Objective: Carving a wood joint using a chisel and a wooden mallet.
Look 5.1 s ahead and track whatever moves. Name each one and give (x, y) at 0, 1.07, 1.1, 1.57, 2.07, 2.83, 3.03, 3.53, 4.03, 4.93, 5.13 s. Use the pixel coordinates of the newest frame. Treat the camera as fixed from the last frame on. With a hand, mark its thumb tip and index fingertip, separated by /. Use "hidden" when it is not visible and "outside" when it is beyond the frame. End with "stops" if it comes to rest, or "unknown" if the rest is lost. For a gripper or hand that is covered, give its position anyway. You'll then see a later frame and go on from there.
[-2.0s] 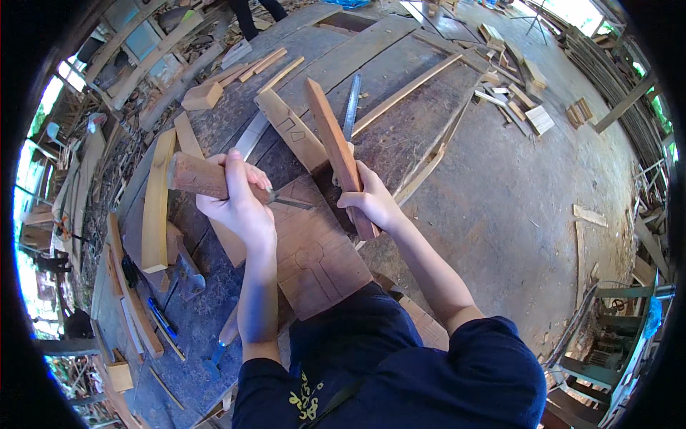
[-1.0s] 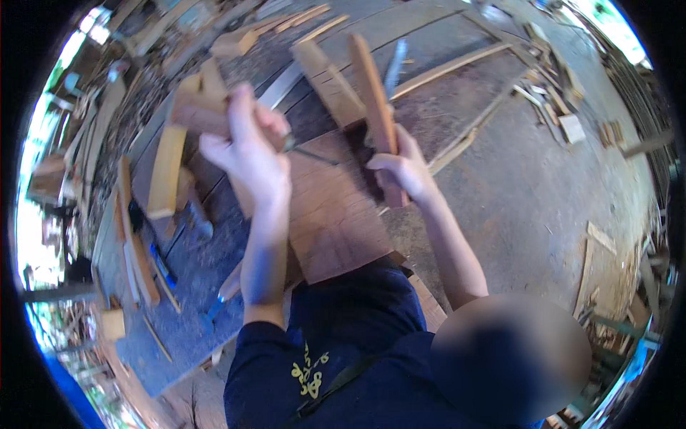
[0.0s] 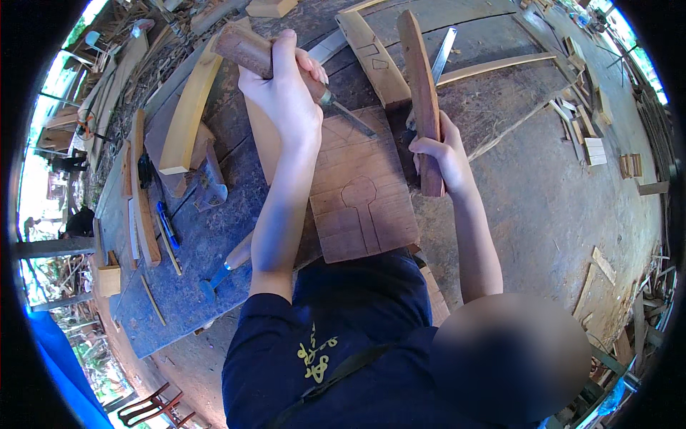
narrow chisel with thick wooden handle: (295, 78) (328, 46) (331, 46) (352, 42) (359, 47) (386, 49) (386, 46) (382, 47) (382, 60) (383, 60) (393, 62)
reddish wooden bar mallet: (424, 102) (423, 103) (423, 103) (521, 23) hidden hidden outside outside outside hidden outside
left hand: (287, 32)/(291, 58) (352, 14)/(348, 36) (355, 14)/(350, 35) (373, 22)/(365, 38) (378, 26)/(371, 43) (404, 33)/(393, 39) (405, 29)/(395, 41) (401, 23)/(392, 38) (403, 40)/(391, 38) (404, 37)/(398, 42) (414, 41)/(407, 42)
right hand: (412, 145)/(418, 123) (411, 145)/(416, 124) (411, 145)/(416, 125) (487, 36)/outside (548, 46)/outside unknown

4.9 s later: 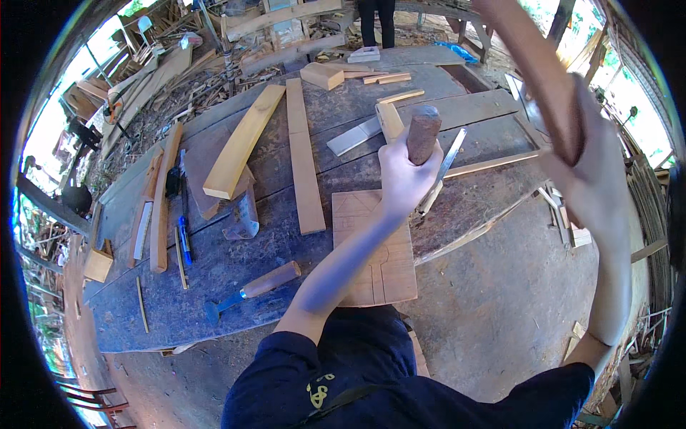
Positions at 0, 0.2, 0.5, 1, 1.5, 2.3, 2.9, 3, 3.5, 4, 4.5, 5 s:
narrow chisel with thick wooden handle: (418, 157) (424, 159) (416, 161) (401, 165) (373, 148) (377, 152) (376, 153) (375, 153) (386, 145) (408, 136) (405, 146) (420, 154)
reddish wooden bar mallet: (541, 75) (464, 117) (496, 127) (483, 182) (484, 183) (482, 182) (482, 182) (482, 182) (481, 181) (476, 175) (531, 96) (462, 108)
left hand: (435, 142)/(430, 146) (441, 146)/(436, 146) (434, 146)/(429, 149) (421, 145)/(417, 154) (389, 122)/(384, 128) (386, 120)/(380, 134) (383, 115)/(381, 126) (383, 114)/(381, 126) (408, 120)/(406, 131) (428, 116)/(423, 130) (421, 132)/(414, 143) (439, 139)/(430, 148)
right hand: (559, 147)/(561, 90) (530, 183)/(531, 129) (501, 202)/(510, 161) (460, 198)/(464, 189) (466, 196)/(470, 186) (465, 195)/(468, 186) (463, 194)/(468, 190) (464, 194)/(467, 191) (463, 194)/(466, 191) (462, 193)/(465, 187) (515, 125)/(522, 79) (543, 153)/(518, 96)

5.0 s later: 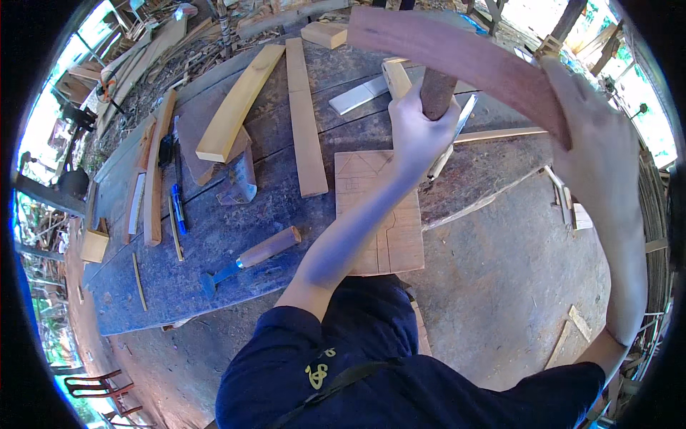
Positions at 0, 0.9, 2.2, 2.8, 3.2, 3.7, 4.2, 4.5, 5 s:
narrow chisel with thick wooden handle: (433, 110) (442, 107) (447, 115) (446, 115) (444, 118) (432, 122) (397, 98) (375, 89) (394, 96)
reddish wooden bar mallet: (482, 64) (547, 54) (501, 84) (538, 31) (512, 73) (481, 159) (473, 156) stops
left hand: (455, 96)/(444, 106) (458, 95)/(447, 106) (464, 102)/(456, 105) (460, 103)/(453, 104) (461, 105)/(452, 103) (453, 102)/(447, 106) (418, 81)/(411, 97) (399, 66)/(398, 77) (415, 79)/(414, 94)
right hand: (567, 124)/(544, 59) (586, 112)/(567, 49) (570, 167)/(564, 107) (586, 138)/(587, 77) (544, 163)/(559, 111) (462, 182)/(468, 169) (458, 171)/(459, 168) stops

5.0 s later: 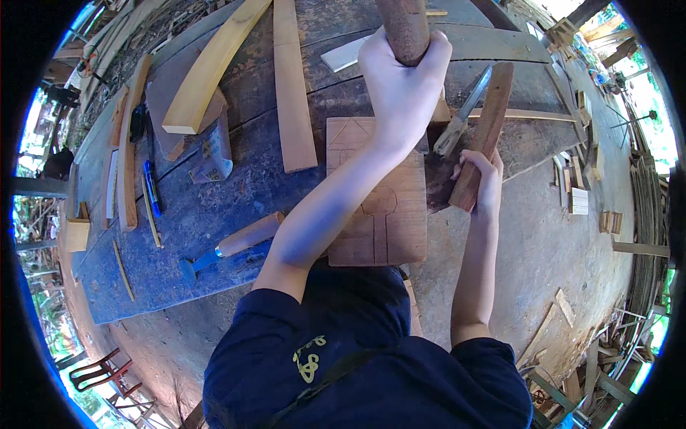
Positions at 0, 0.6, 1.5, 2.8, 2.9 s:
narrow chisel with thick wooden handle: (409, 56) (408, 52) (444, 36) (444, 40) (449, 42)
reddish wooden bar mallet: (487, 135) (485, 135) (527, 131) (518, 188) (519, 187)
left hand: (440, 37)/(437, 56) (441, 30)/(437, 49) (472, 27)/(460, 46) (470, 23)/(464, 39) (474, 25)/(467, 41)
right hand: (467, 151)/(470, 147) (466, 149)/(470, 147) (508, 176)/(516, 152) (497, 229)/(506, 207) (498, 229)/(507, 207)

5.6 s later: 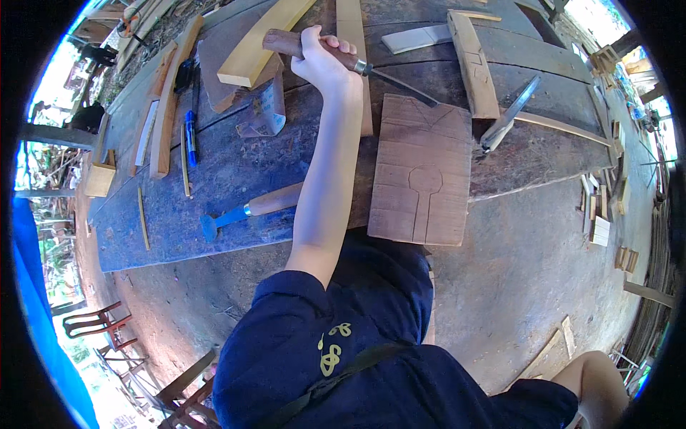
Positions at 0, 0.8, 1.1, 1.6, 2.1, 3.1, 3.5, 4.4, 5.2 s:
narrow chisel with thick wooden handle: (345, 61) (335, 58) (341, 55) (352, 50) (363, 48) (400, 64) (318, 114) (389, 119) (422, 183)
reddish wooden bar mallet: hidden (637, 318) (561, 176) (529, 165) (527, 163) (525, 163) (525, 162) hidden (525, 161)
left hand: (315, 27)/(320, 41) (311, 22)/(309, 36) (326, 17)/(323, 28) outside/(329, 7) outside/(344, 7) (410, 1)/(415, 5) (329, 76)/(331, 66) (424, 45)/(411, 62) (477, 52)/(462, 83)
right hand: (645, 301)/(661, 281) (604, 297)/(612, 261) (542, 194)/(551, 175) (513, 175)/(514, 171) stops

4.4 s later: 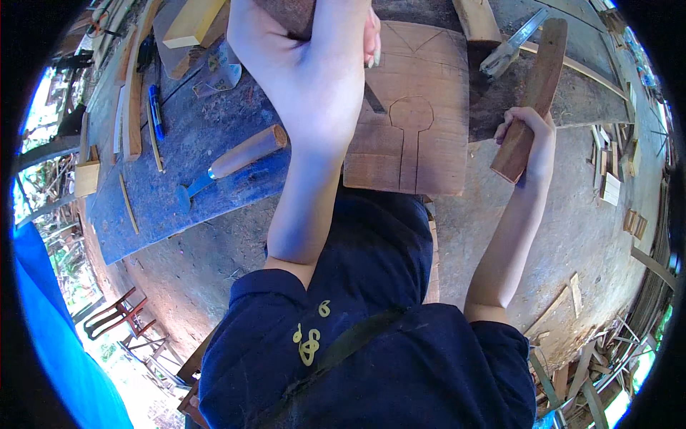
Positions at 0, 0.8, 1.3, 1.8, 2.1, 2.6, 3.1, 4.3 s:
narrow chisel with thick wooden handle: (316, 27) (388, 113) (391, 116) (393, 120) (394, 123) hidden hidden (417, 10)

